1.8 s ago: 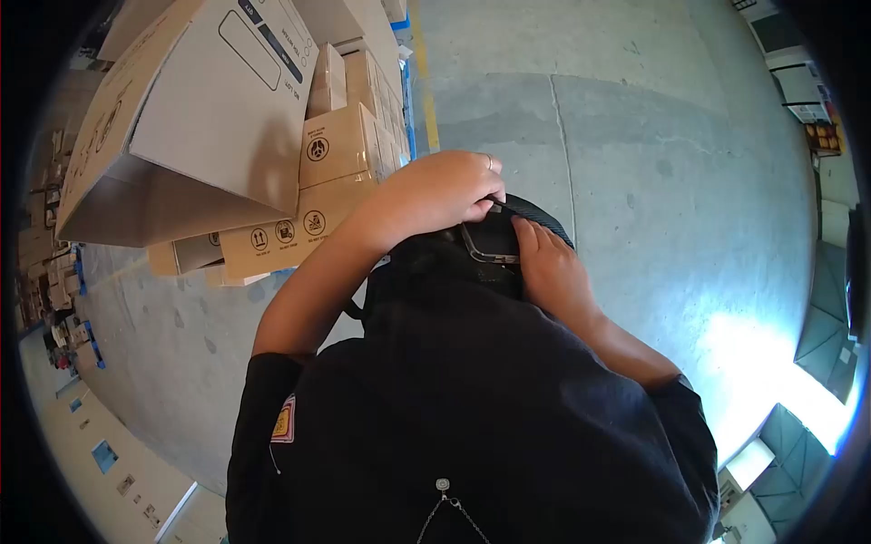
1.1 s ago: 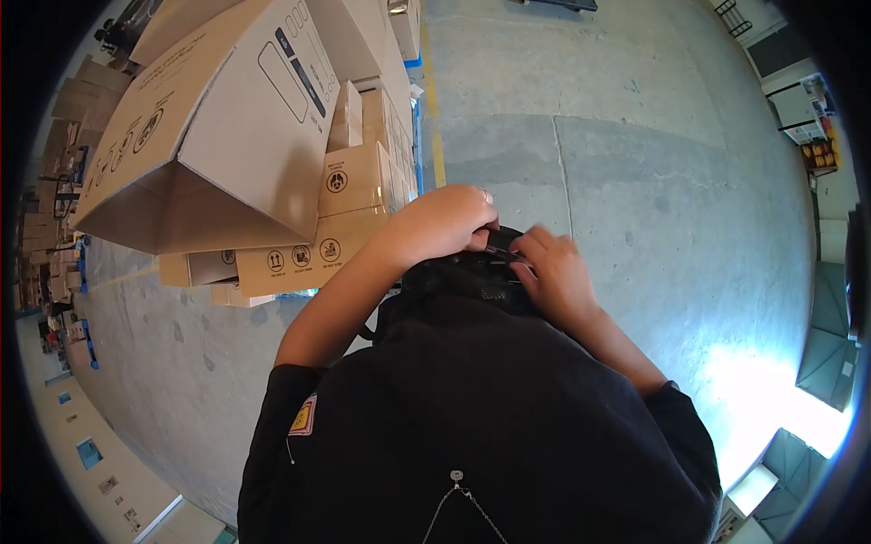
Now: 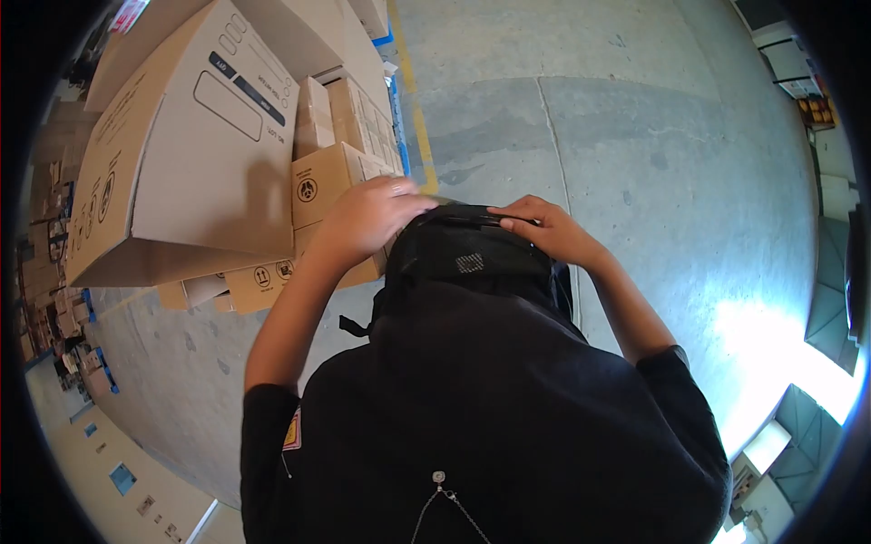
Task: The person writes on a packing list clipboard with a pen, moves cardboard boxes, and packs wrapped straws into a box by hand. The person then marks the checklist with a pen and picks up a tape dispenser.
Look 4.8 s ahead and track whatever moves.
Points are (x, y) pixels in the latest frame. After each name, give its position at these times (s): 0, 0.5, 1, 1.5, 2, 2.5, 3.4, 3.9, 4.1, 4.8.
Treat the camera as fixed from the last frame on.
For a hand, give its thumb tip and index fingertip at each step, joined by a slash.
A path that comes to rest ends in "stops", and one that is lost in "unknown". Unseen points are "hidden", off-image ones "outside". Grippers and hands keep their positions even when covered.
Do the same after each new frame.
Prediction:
left hand: (414, 210)/(427, 203) (567, 195)/(575, 185) (387, 304)/(385, 280) (387, 411)/(382, 400) (427, 329)/(422, 319) (474, 158)/(474, 165) (403, 212)/(411, 225) (395, 295)/(423, 302) (394, 305)/(413, 306) (372, 297)/(391, 297)
right hand: (508, 226)/(496, 213) (557, 215)/(542, 216) (594, 288)/(598, 294) (394, 238)/(418, 234) (459, 187)/(491, 189) (537, 124)/(562, 131) unknown

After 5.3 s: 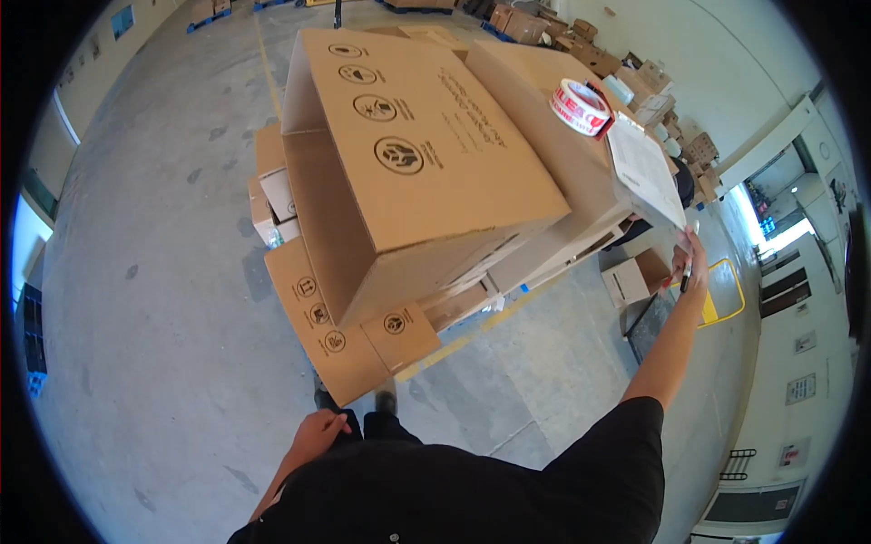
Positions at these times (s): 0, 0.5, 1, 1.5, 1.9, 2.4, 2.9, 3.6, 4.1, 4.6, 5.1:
clipboard with packing list: (645, 171) (696, 322) (139, 346) (107, 378) (116, 287) (146, 208) (141, 127) (186, 85) (218, 50) (230, 33) (220, 38)
red pen: (670, 282) (626, 464) (179, 445) (115, 353) (140, 283) (173, 222) (202, 182) (216, 163) hidden hidden hidden
white marker with black cap: (689, 261) (665, 463) (202, 438) (117, 357) (126, 261) hidden hidden hidden hidden hidden hidden
large open cardboard box with round symbols: (415, 170) (415, 170) (415, 170) (415, 170) (415, 170) (415, 170) (415, 170) (415, 170) (385, 126) (255, 117) (250, 61)
left hand: (342, 418)/(344, 430) (293, 440)/(295, 448) (87, 408)/(114, 381) (95, 407)/(106, 398) (91, 296)/(106, 292) (115, 207)/(127, 212) (122, 131)/(129, 137) (167, 85)/(173, 91) (200, 48)/(206, 55) (213, 31)/(218, 37) (206, 37)/(210, 42)
right hand: (694, 225)/(684, 233) (689, 445)/(682, 435) (179, 431)/(189, 421) (107, 363)/(118, 369) (119, 261)/(122, 273) (138, 184)/(140, 188) (218, 166)/(217, 170) (238, 137)/(241, 148) (291, 69)/(293, 74) (151, 54)/(156, 57) (248, 41)/(250, 45)

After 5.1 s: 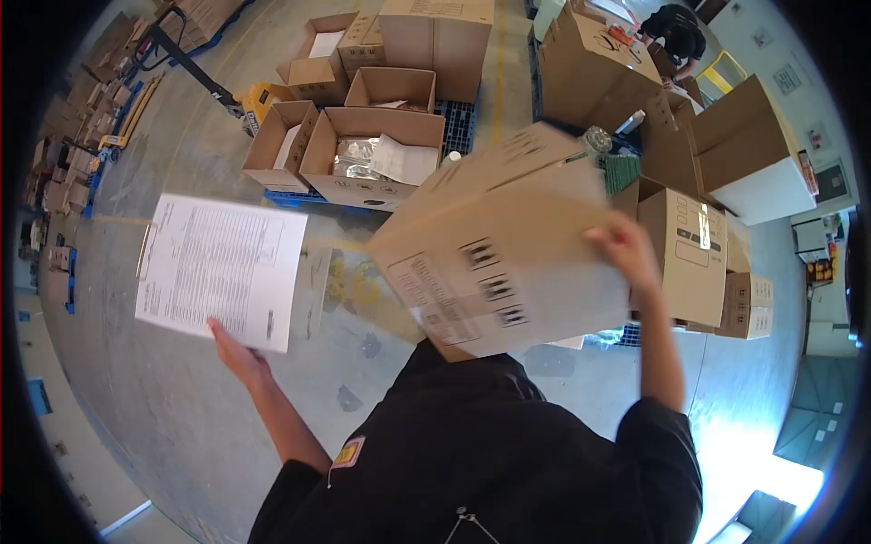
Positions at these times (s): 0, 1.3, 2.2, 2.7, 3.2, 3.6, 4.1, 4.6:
clipboard with packing list: (227, 272) (365, 478) (476, 484) (621, 494) (686, 468) (685, 463) (682, 465) (666, 456)
red pen: hidden (511, 334) (621, 468) (704, 469) (743, 464) (758, 452) (719, 486) (705, 489)
large open cardboard box with round symbols: (497, 245) (496, 307) (530, 357) stops
left hand: (210, 322)/(221, 309) (370, 523)/(362, 504) (423, 527)/(430, 494) outside/(568, 512) (621, 522)/(645, 492) (626, 525)/(643, 492) (631, 520)/(642, 490) (613, 513)/(626, 488)
right hand: (590, 231)/(596, 234) (476, 352)/(469, 346) (648, 443)/(638, 435) (741, 461)/(738, 450) (768, 462)/(757, 463) (771, 454)/(759, 458) (711, 477)/(721, 472) (692, 481)/(702, 479)

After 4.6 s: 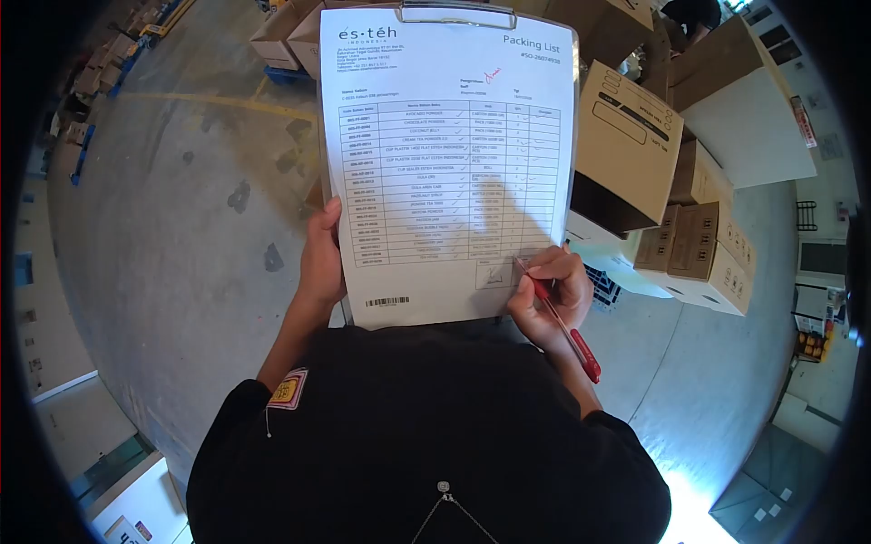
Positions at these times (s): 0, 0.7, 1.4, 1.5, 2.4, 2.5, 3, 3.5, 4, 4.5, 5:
clipboard with packing list: (444, 166) (423, 170) (293, 167) (284, 177) (241, 249) (247, 244) (300, 173) (297, 132) (336, 100) (428, 188) (457, 213)
red pen: (559, 321) (615, 272) (583, 253) (583, 238) (613, 177) (624, 181) (630, 199) (604, 271) (558, 364) (493, 458) (499, 442)
cardboard box printed TEH HITAM: (626, 139) (626, 139) (626, 139) (626, 139) (616, 142) (623, 145) (630, 157) (675, 205) (579, 306) (512, 365) (513, 354)
small open cardboard box: (599, 234) (599, 234) (599, 234) (599, 234) (540, 167) (548, 174) (564, 184) (564, 174) (478, 291) (437, 328) (464, 309)
left hand: (326, 200)/(369, 192) (310, 204)/(353, 190) (245, 199)/(258, 188) (240, 211)/(251, 201) (216, 276)/(224, 269) (219, 268)/(227, 262) (256, 190)/(267, 186) (262, 145)/(276, 142) (293, 102)/(305, 104) (414, 178)/(409, 179) (435, 214)/(429, 200)
right hand: (523, 279)/(541, 276) (590, 232)/(600, 227) (587, 234)/(605, 226) (582, 225)/(593, 218) (633, 163)/(633, 166) (644, 168)/(644, 172) (654, 191)/(650, 190) (713, 299)/(713, 279) (618, 403)/(624, 387) (519, 439)/(525, 439) (519, 431)/(513, 423)

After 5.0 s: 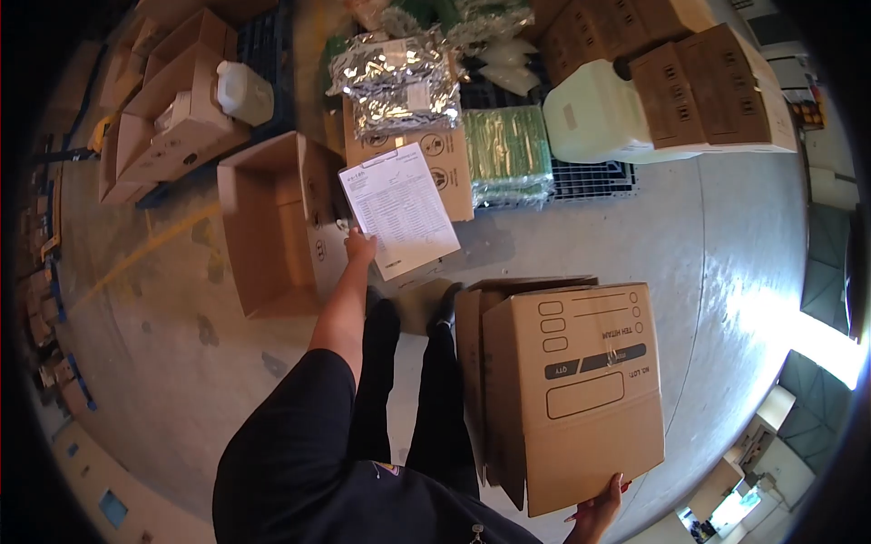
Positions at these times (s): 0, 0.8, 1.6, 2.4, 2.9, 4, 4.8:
red pen: (606, 498) (640, 490) outside hidden hidden hidden (474, 217)
cardboard box printed TEH HITAM: (578, 392) (612, 377) (623, 416) (719, 465) (747, 455) hidden hidden
small open cardboard box: (483, 340) (529, 300) (537, 268) (586, 292) (556, 284) stops
left hand: (374, 236)/(357, 224) (459, 247)/(451, 219) (514, 315)/(514, 297) (549, 288)/(545, 277) (358, 318)/(357, 315) (344, 405)/(349, 400) (355, 203)/(355, 206)
right hand: (624, 474)/(614, 464) (660, 466)/(649, 455) (674, 528)/(676, 512) (743, 538)/(742, 525) unknown

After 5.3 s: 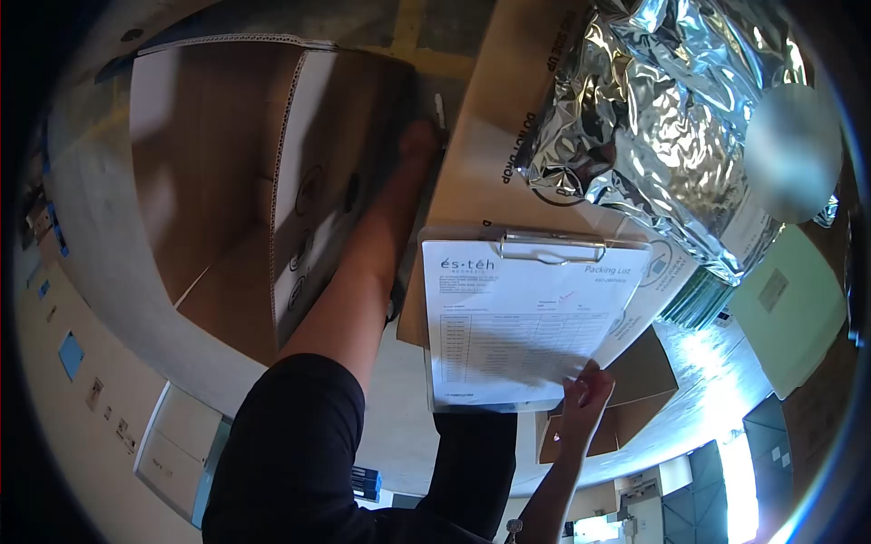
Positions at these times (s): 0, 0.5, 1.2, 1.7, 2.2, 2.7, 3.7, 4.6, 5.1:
clipboard with packing list: (524, 324) (516, 331) (279, 362) (298, 424) (256, 427) (113, 452) hidden hidden hidden
red pen: (577, 388) (583, 397) (746, 273) (426, 272) (289, 272) (324, 480) hidden hidden hidden
white marker with black cap: (440, 114) (387, 161) hidden hidden hidden hidden hidden hidden hidden
large open cardboard box with round symbols: (259, 190) (259, 190) (259, 190) (259, 190) (255, 187) (185, 254) (711, 413) (682, 412) (682, 412)
silver foil pouch: (646, 156) (646, 156) (641, 150) (736, 24) hidden hidden hidden hidden hidden
silver foil pouch: (694, 61) (694, 61) (694, 61) hidden outside stops
left hand: (448, 133)/(429, 135) (397, 182)/(392, 182) (205, 422)/(205, 384) (250, 445)/(249, 427) (210, 449)/(223, 432) unknown
right hand: (568, 383)/(593, 372) (572, 393)/(585, 378) (678, 230)/(687, 105) unknown

